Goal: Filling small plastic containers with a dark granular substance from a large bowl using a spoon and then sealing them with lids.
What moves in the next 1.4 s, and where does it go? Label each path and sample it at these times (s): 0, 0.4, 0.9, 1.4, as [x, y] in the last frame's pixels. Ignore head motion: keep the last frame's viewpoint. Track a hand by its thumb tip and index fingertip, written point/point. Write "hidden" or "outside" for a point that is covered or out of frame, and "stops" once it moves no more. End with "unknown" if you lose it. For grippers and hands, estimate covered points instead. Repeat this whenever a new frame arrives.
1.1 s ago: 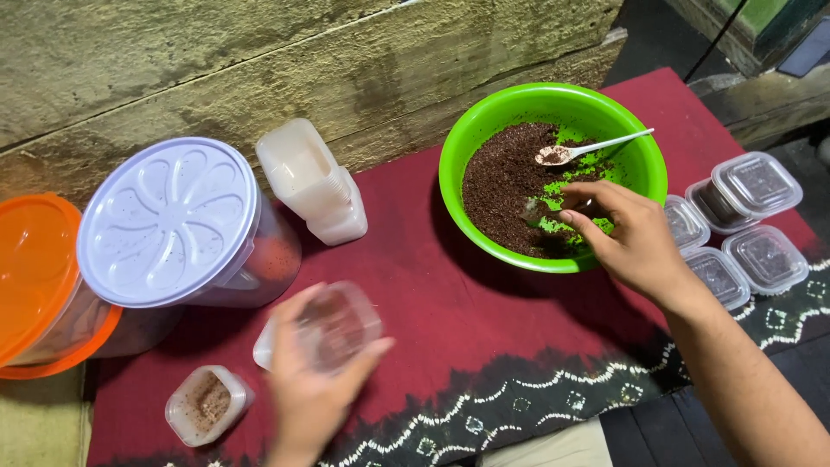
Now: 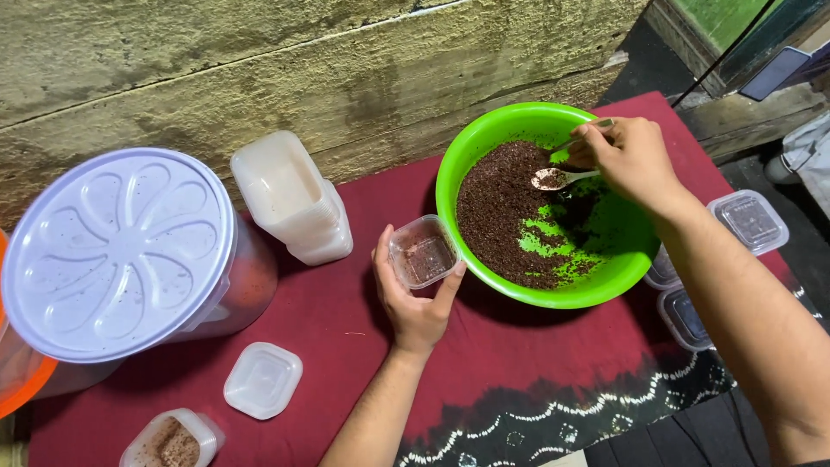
metal spoon: [571, 143] [536, 188] [597, 207] [557, 208]
right hand: [578, 130]/[573, 137] [544, 176]/[532, 176] [621, 203]/[618, 203] [550, 207]/[538, 215]

